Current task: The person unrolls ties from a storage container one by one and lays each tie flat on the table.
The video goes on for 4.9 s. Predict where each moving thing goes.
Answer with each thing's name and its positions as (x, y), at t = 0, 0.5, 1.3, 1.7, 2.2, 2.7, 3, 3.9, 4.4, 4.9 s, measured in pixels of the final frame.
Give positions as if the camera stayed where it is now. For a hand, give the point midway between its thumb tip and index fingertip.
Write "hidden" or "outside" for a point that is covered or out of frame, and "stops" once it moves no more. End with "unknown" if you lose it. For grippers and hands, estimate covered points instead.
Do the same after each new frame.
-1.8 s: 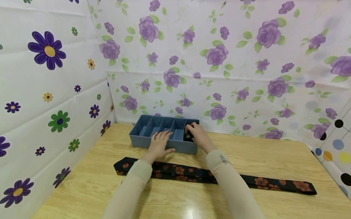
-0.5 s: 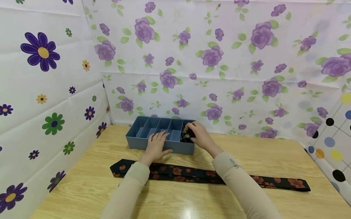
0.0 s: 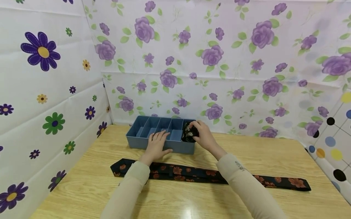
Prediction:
black tie with pale floral pattern: (190, 133) (194, 133) (198, 153) (200, 163) (201, 174) (206, 180) (208, 184) (208, 194) stops
right hand: (189, 131) (193, 130) (198, 149) (200, 159) (202, 169) (206, 175) (209, 180) (208, 187) stops

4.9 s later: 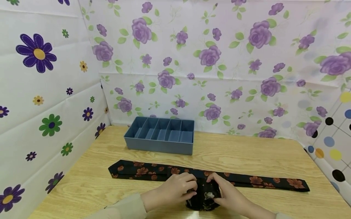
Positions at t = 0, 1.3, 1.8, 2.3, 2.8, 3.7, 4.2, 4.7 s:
left hand: (194, 191) (194, 201) (193, 201) (193, 201) (193, 201) (191, 201) (188, 199) (183, 197)
right hand: (206, 188) (206, 192) (206, 195) (205, 196) (205, 196) stops

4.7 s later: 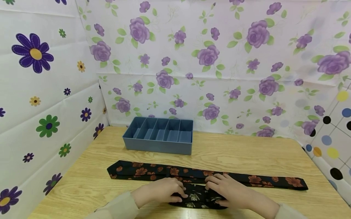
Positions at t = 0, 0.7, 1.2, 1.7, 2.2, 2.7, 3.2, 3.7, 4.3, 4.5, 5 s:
black tie with pale floral pattern: (201, 197) (200, 197) (198, 197) (199, 196) (203, 200) (203, 201) (206, 199) (207, 198) stops
left hand: (182, 197) (179, 197) (174, 195) (182, 199) (195, 199) stops
right hand: (207, 194) (210, 197) (207, 195) (207, 196) (206, 198) (206, 198) (211, 198) (214, 199) (219, 200) (221, 200) (224, 198)

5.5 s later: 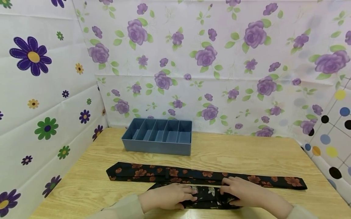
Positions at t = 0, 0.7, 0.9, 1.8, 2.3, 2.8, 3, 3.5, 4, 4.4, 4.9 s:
black tie with pale floral pattern: (204, 197) (200, 197) (200, 197) (196, 197) (192, 196) (188, 196) (186, 195) (185, 194) (185, 194) (187, 195) (197, 197)
left hand: (188, 202) (182, 202) (183, 202) (177, 198) (172, 198) (166, 197) (163, 196) (161, 196) (164, 197) (176, 197) (192, 199)

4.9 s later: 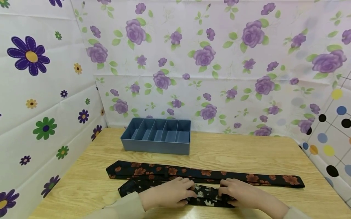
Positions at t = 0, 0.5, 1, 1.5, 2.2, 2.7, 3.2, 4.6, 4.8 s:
black tie with pale floral pattern: (196, 196) (185, 192) (185, 192) (185, 193) (185, 193) (185, 193) (193, 195) (187, 195) (187, 195)
left hand: (191, 198) (199, 203) unknown
right hand: (219, 198) (221, 199) (222, 198) (226, 200) (227, 198) (225, 198) (223, 198) stops

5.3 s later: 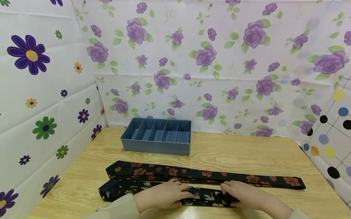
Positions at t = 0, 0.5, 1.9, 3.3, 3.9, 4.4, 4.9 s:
black tie with pale floral pattern: (186, 196) (181, 194) (181, 194) (181, 193) (181, 193) (180, 192) (175, 190)
left hand: (186, 200) (194, 201) (198, 201) (197, 200) (197, 201) (204, 202) (217, 202)
right hand: (223, 199) (222, 199) (229, 201) (238, 204) (243, 203) stops

